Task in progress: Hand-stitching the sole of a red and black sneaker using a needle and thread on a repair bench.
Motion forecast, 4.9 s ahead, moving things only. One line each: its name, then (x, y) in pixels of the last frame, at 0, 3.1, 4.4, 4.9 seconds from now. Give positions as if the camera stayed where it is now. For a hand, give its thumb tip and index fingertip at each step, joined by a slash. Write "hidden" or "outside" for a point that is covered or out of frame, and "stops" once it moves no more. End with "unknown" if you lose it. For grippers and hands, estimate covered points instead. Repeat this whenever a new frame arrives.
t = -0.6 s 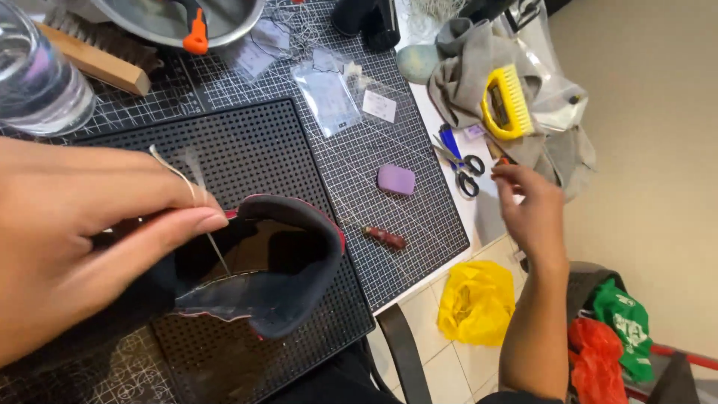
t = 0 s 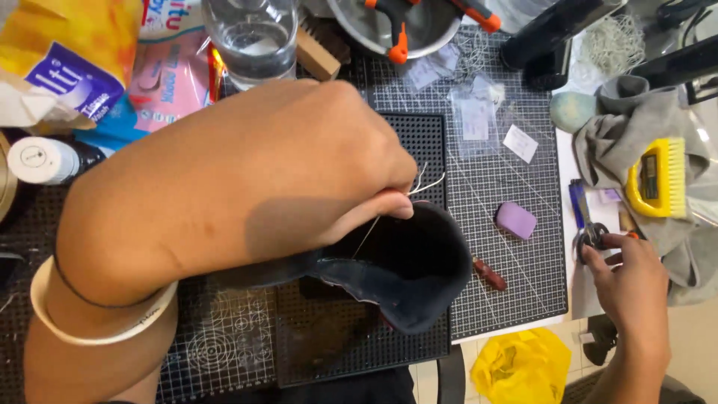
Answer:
red and black sneaker: (376, 269) (388, 298) (442, 289) (383, 392)
black-handled scissors: (589, 230) (677, 306) (561, 218) (561, 218)
left hand: (402, 205)/(334, 204) (413, 198)/(424, 215) (493, 347)/(465, 297) (311, 355)/(296, 372)
right hand: (587, 251)/(602, 240) (675, 339)/(673, 304) (682, 287)/(674, 285) (556, 361)/(554, 352)

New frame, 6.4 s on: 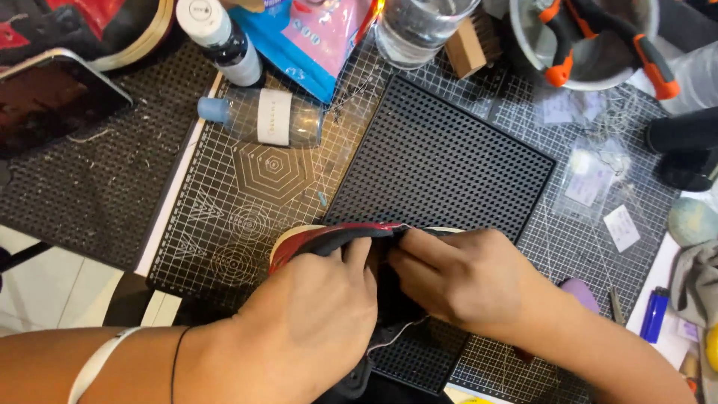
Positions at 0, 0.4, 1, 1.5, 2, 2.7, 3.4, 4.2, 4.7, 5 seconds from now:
red and black sneaker: (379, 264) (383, 262) (388, 277) (382, 273) (378, 262) (375, 277) (383, 260) (376, 271) (388, 277) (381, 275)
left hand: (355, 303)/(348, 288) (355, 295)/(351, 282) (359, 291)/(357, 283) (353, 315)/(349, 303) (354, 315)/(349, 312) (333, 315)/(328, 298) (335, 316)/(333, 301) (329, 310)/(326, 294) (336, 306)/(325, 295) (337, 305)/(328, 289)
right hand: (399, 265)/(405, 266) (409, 254)/(406, 256) (411, 256)/(414, 264) (390, 264)/(398, 274) (384, 280)/(386, 290) (414, 288)/(405, 282) (386, 292)/(390, 293) (394, 285)/(385, 264) (419, 304)/(388, 276) (405, 295)/(382, 259)

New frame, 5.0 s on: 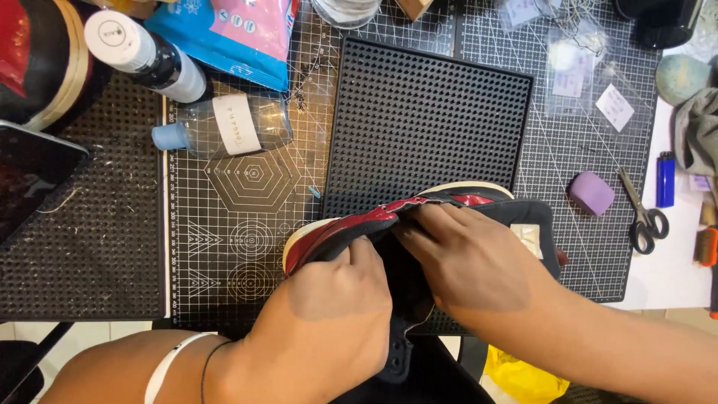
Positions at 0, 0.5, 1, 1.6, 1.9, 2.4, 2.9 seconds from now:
red and black sneaker: (398, 247) (396, 248) (410, 248) (437, 243) (443, 243) (428, 239) (425, 239)
left hand: (365, 290)/(351, 277) (367, 292)/(360, 262) (372, 284)/(380, 222) (386, 280)/(405, 215) (392, 279)/(413, 221) (374, 261)/(395, 215) (379, 267)/(390, 226)
right hand: (427, 257)/(393, 231) (424, 259)/(400, 242) (469, 282)/(430, 246) (651, 254)/(607, 252) (649, 243)/(622, 246) (636, 242)/(612, 236) (636, 229)/(614, 225)

